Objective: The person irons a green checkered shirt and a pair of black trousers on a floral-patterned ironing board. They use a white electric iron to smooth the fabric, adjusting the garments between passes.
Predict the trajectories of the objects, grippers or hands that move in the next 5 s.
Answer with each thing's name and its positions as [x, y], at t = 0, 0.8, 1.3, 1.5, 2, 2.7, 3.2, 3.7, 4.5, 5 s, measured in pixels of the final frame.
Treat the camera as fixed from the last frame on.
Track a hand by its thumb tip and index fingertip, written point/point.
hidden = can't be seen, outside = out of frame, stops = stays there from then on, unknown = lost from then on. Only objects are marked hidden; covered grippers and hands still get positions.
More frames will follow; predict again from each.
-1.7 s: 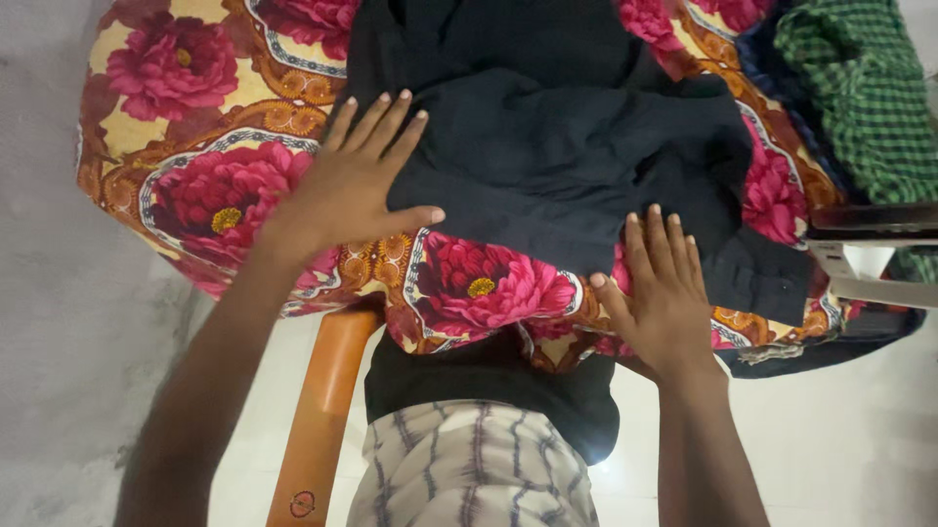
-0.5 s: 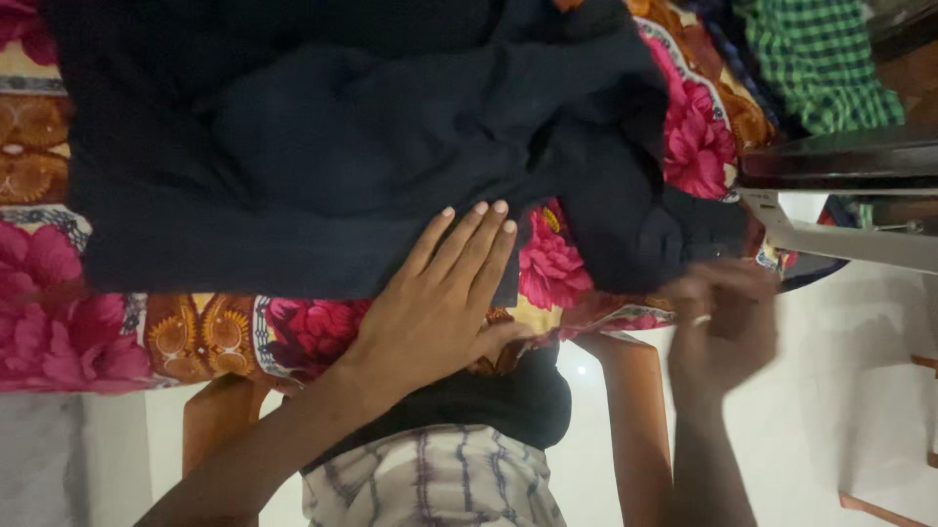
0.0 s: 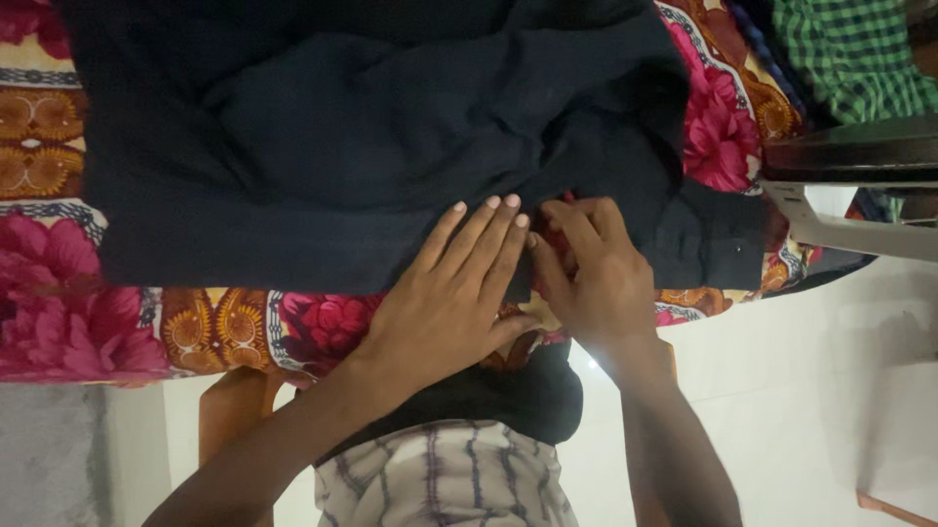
left hand: [538, 328]/[517, 221] [527, 337]/[528, 231] [527, 339]/[535, 236] [533, 339]/[535, 241] [536, 341]/[543, 246] [436, 347]/[400, 223] [243, 337]/[115, 221] [387, 351]/[331, 224] [513, 381]/[529, 272] [512, 368]/[533, 279]
right hand: [535, 241]/[547, 208] [545, 253]/[556, 239] [559, 240]/[564, 229] [574, 233]/[578, 227] [570, 243]/[589, 233] [519, 271]/[513, 225] [517, 270]/[511, 230] [494, 299]/[495, 242] [792, 289]/[817, 275] [920, 218]/[911, 212]

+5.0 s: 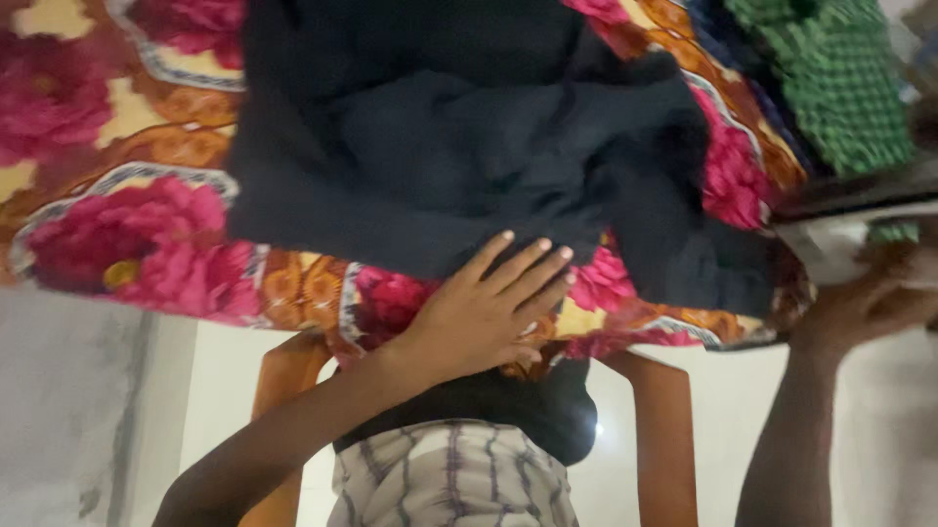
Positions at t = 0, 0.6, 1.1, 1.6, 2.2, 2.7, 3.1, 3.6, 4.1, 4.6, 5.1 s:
white electric iron: [862, 222] [545, 251] [422, 249] [263, 241] [303, 262] [249, 245] [323, 236] [296, 222] [282, 223] [348, 238] [308, 211]
left hand: [536, 354]/[563, 274] [355, 315]/[309, 219] [273, 262]/[194, 200] [199, 234]/[164, 206] [184, 239]/[154, 214] [195, 234]/[179, 214] [204, 234]/[190, 216] [184, 171]/[173, 160] [197, 143]/[189, 141] [206, 146]/[164, 140] [197, 181]/[159, 157]
right hand: [913, 262]/[906, 259] [617, 294]/[645, 239] [483, 264]/[505, 209] [334, 230]/[377, 192] [355, 236]/[399, 201] [306, 219]/[352, 183] [364, 200]/[416, 179] [302, 169]/[361, 147] [269, 167]/[331, 140] [381, 200]/[431, 176] [338, 171]/[385, 141]

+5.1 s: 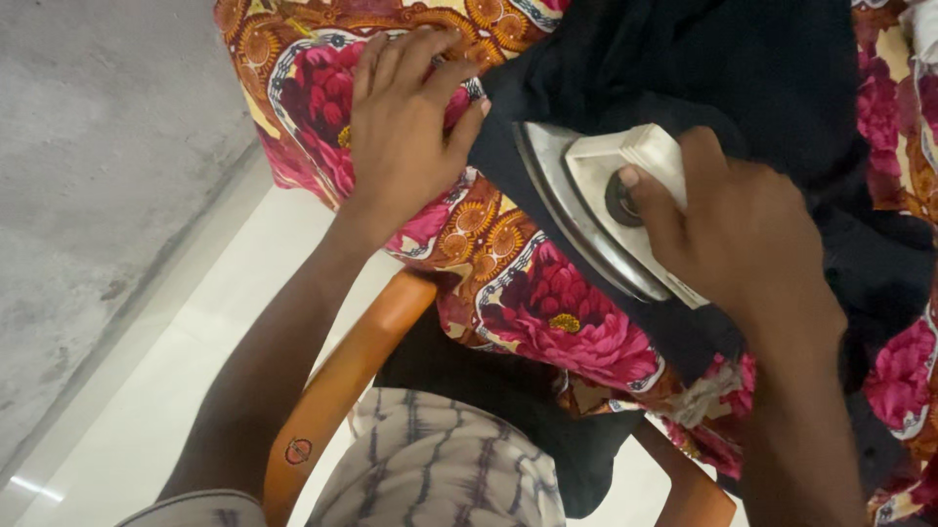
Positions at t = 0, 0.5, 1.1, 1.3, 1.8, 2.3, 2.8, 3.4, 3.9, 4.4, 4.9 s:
white electric iron: [613, 208] [605, 204] [690, 300] [648, 278] [564, 187] [629, 253] [689, 318] [699, 345] [681, 333] [681, 330] [691, 314]
left hand: [484, 104]/[474, 66] [468, 107]/[476, 76] [465, 103]/[471, 82] [468, 102]/[466, 83] [454, 102]/[456, 75] [479, 110]/[470, 81] [550, 170]/[546, 137] [597, 241]/[609, 175] [589, 237]/[606, 177] [613, 243]/[627, 191] [695, 355]/[681, 304]
right hand: [635, 182]/[692, 182] [623, 169]/[683, 171] [712, 301]/[759, 297] [672, 281]/[720, 273] [579, 176]/[636, 165] [648, 251]/[705, 238] [730, 359]/[765, 293] [742, 392]/[779, 354] [669, 396]/[736, 363] [586, 407]/[700, 352] [688, 376]/[744, 347]

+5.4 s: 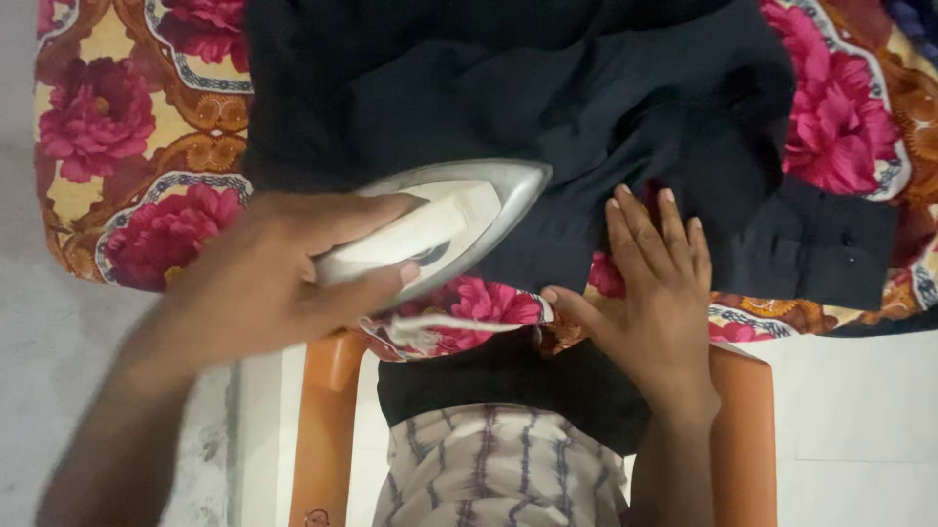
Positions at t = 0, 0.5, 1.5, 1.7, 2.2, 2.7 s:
white electric iron: [428, 230] [460, 209] [466, 239] [484, 251] [395, 239] [369, 265]
left hand: [399, 286]/[416, 206] [430, 233]/[445, 177] [446, 254]/[470, 206] [483, 269]/[499, 210] [391, 244]/[390, 199] [331, 256]/[356, 206]
right hand: [549, 293]/[614, 207] [540, 294]/[621, 201] [540, 296]/[630, 203] [543, 300]/[627, 204] [546, 299]/[636, 207] [554, 292]/[633, 211]

